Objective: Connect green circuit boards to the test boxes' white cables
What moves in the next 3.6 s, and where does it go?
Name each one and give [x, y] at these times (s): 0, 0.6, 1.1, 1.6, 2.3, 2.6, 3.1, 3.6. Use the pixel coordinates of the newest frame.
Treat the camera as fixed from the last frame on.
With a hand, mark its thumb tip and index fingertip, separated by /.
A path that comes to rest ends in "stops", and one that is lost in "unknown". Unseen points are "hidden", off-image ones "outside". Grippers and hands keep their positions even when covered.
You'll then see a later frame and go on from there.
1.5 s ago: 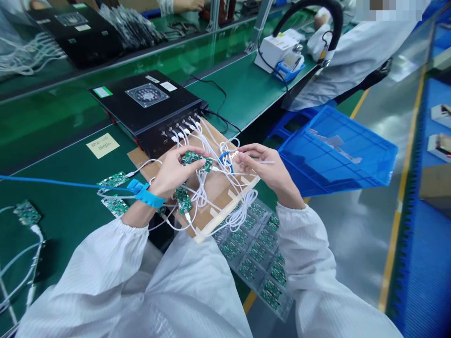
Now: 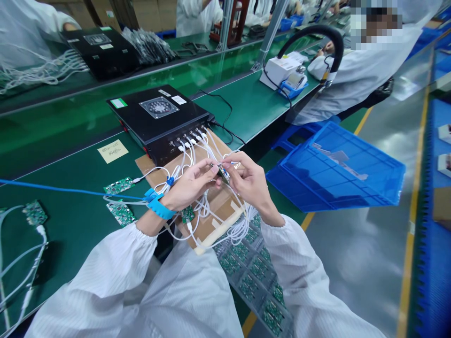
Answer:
green circuit board: [223, 174] [224, 176] [225, 176] [227, 177] [227, 182] [227, 182] [225, 178] [214, 174]
left hand: [222, 168]/[221, 170] [223, 168]/[222, 171] [222, 166]/[223, 170] [225, 166]/[229, 174] [226, 166]/[229, 175] [227, 166]/[230, 174] [225, 163]/[225, 169] [208, 164]/[209, 164]
right hand: [223, 163]/[221, 164] [223, 165]/[221, 164] [225, 165]/[223, 165] [227, 166]/[225, 166] [229, 165]/[226, 166] [225, 166]/[224, 166] [221, 161]/[223, 162] [210, 161]/[213, 162]

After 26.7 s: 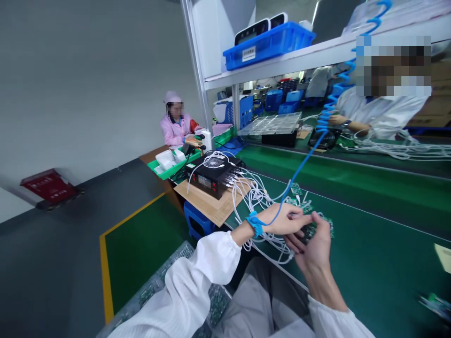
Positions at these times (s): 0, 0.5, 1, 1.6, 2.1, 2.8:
green circuit board: [309, 230] [291, 217] [301, 212] hidden hidden hidden
white test cable: [285, 257] [269, 245] hidden hidden hidden hidden
green circuit board: [327, 227] [327, 227] [327, 227] [327, 227] [327, 227] [329, 214]
left hand: [322, 221]/[294, 224] [302, 201]/[287, 217] [290, 196]/[282, 211] [286, 217]/[279, 223] [283, 210]/[276, 219] [332, 196]/[320, 200]
right hand: [310, 209]/[293, 218] [296, 200]/[284, 210] [311, 198]/[302, 213] unknown

